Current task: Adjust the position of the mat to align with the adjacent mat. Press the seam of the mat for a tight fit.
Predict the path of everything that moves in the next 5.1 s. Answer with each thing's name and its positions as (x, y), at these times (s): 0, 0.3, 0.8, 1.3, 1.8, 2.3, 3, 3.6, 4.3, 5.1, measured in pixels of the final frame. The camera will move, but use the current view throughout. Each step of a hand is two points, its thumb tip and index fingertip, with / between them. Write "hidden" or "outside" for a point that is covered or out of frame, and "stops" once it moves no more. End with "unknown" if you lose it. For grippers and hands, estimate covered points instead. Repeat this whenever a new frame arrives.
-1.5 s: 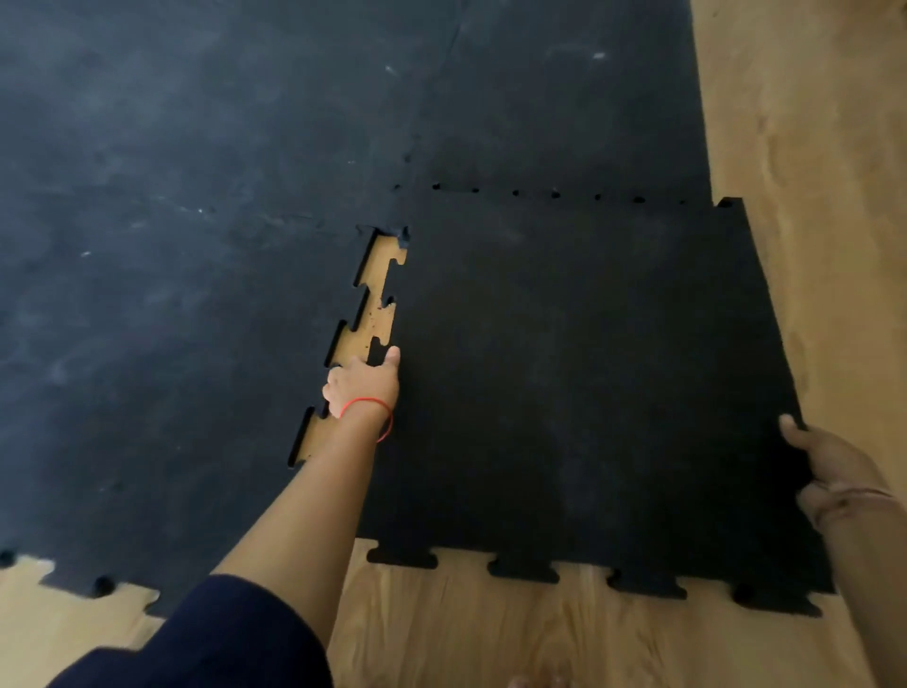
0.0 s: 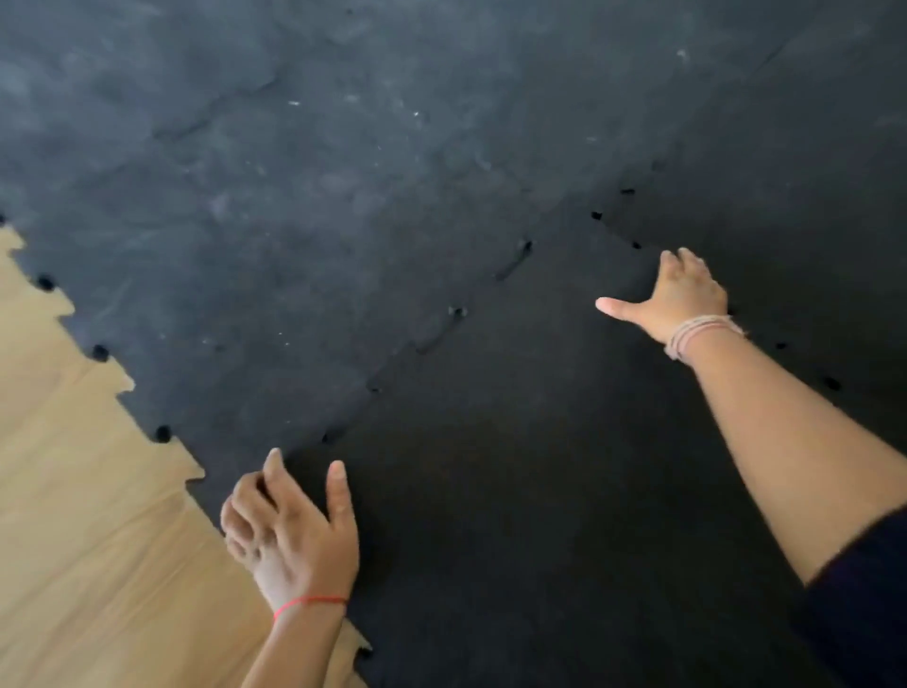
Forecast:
black puzzle mat tile: (609, 511) (603, 490) (603, 527) (582, 540) (603, 527) (599, 541) (579, 528) (569, 540) (558, 556) (564, 550)
left hand: (336, 467)/(275, 461) (305, 435)/(284, 463) (324, 470)/(281, 497) (459, 369)/(405, 363) (461, 337)/(423, 361) (414, 410)/(385, 376) (304, 497)/(276, 503) (285, 536)/(263, 532) (310, 592)/(249, 542) (329, 579)/(306, 514)
right hand: (597, 301)/(670, 255) (597, 300)/(658, 243) (607, 315)/(674, 267) (825, 592)/outside outside/(898, 660) (858, 502)/outside (445, 340)/(476, 307) (448, 348)/(470, 323) (387, 454)/(422, 372) (366, 628)/(343, 511)

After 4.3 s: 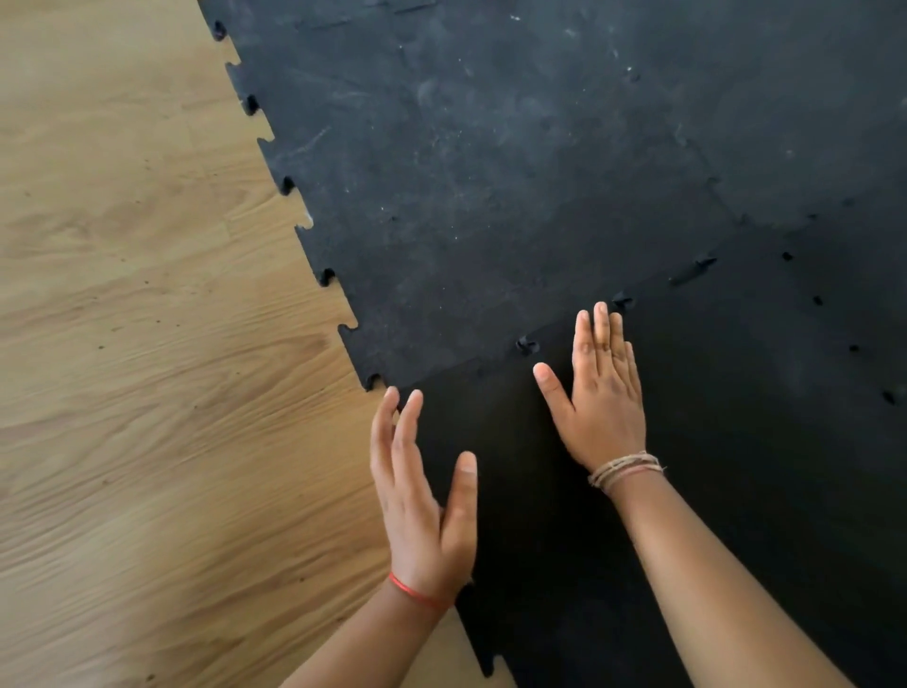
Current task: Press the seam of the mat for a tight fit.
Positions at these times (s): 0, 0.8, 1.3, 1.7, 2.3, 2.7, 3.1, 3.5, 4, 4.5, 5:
black puzzle mat tile: (687, 511) (663, 438) stops
left hand: (465, 451)/(424, 388) (457, 454)/(442, 393) (440, 444)/(429, 380) (447, 439)/(433, 379) (470, 458)/(433, 381) (588, 390)/(575, 319) (589, 392)/(574, 326) (650, 353)/(652, 290) (647, 346)/(616, 313) (692, 322)/(676, 277) (700, 316)/(704, 256)
right hand: (540, 367)/(587, 308) (473, 509)/(477, 403) (491, 493)/(465, 358) (484, 491)/(449, 364) (526, 453)/(533, 336) (589, 430)/(635, 316) (597, 404)/(617, 309) (652, 320)/(701, 279) (656, 316)/(704, 273) (673, 303)/(713, 248) (726, 296)/(817, 273)

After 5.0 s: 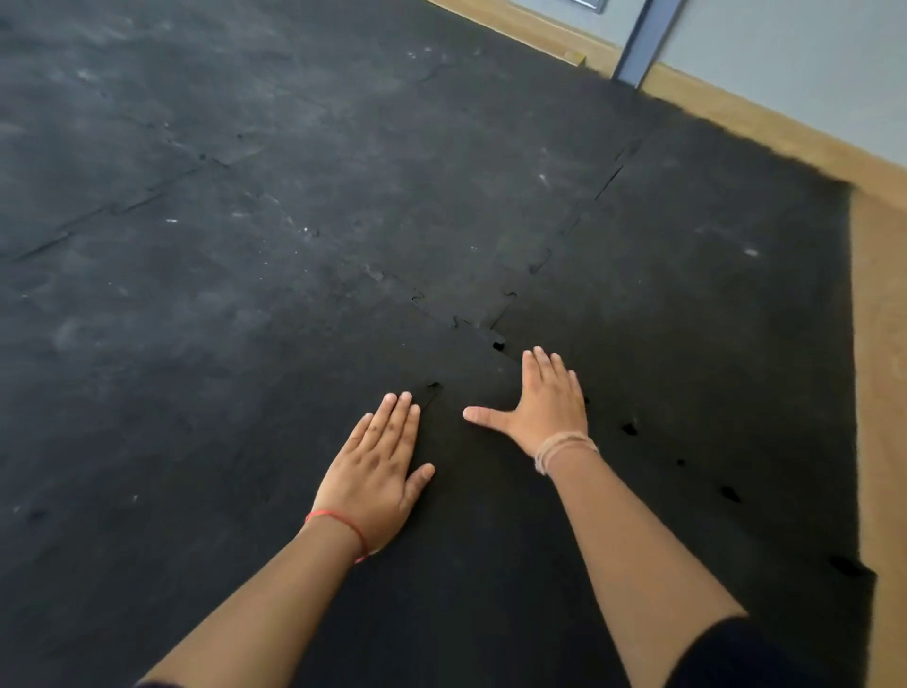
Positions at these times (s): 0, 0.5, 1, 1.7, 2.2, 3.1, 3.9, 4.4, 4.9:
left hand: (432, 454)/(411, 393) (454, 497)/(441, 425) (456, 496)/(443, 422) (451, 494)/(433, 443) (455, 490)/(439, 426) (452, 490)/(434, 437) (482, 435)/(473, 377) (494, 395)/(477, 345) (455, 393)/(437, 346)
right hand: (460, 409)/(529, 347) (465, 385)/(521, 365) (482, 386)/(524, 350) (461, 401)/(510, 338) (453, 394)/(497, 342) (454, 393)/(488, 346) (478, 430)/(518, 376) (489, 447)/(546, 379) (485, 448)/(513, 351)

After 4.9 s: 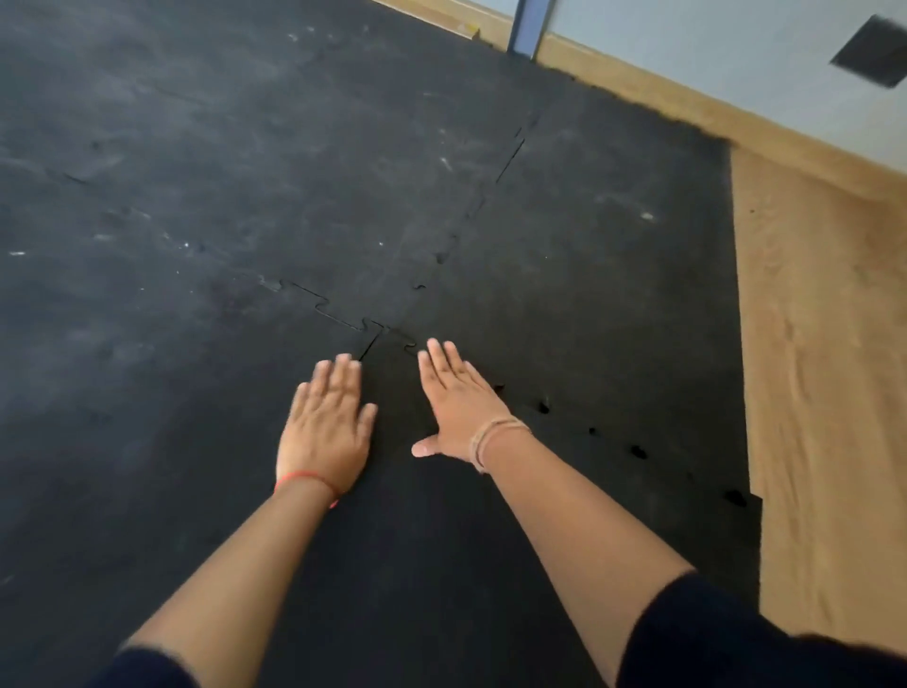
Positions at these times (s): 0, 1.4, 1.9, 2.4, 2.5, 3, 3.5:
left hand: (369, 397)/(345, 352) (476, 422)/(456, 370) (500, 442)/(477, 384) (538, 481)/(510, 409) (538, 482)/(509, 409) (596, 502)/(574, 427) (613, 503)/(585, 425)
right hand: (407, 446)/(424, 345) (488, 464)/(559, 408) (501, 482)/(562, 412) (561, 525)/(634, 445) (562, 527)/(634, 443) (619, 536)/(687, 467) (627, 534)/(701, 471)

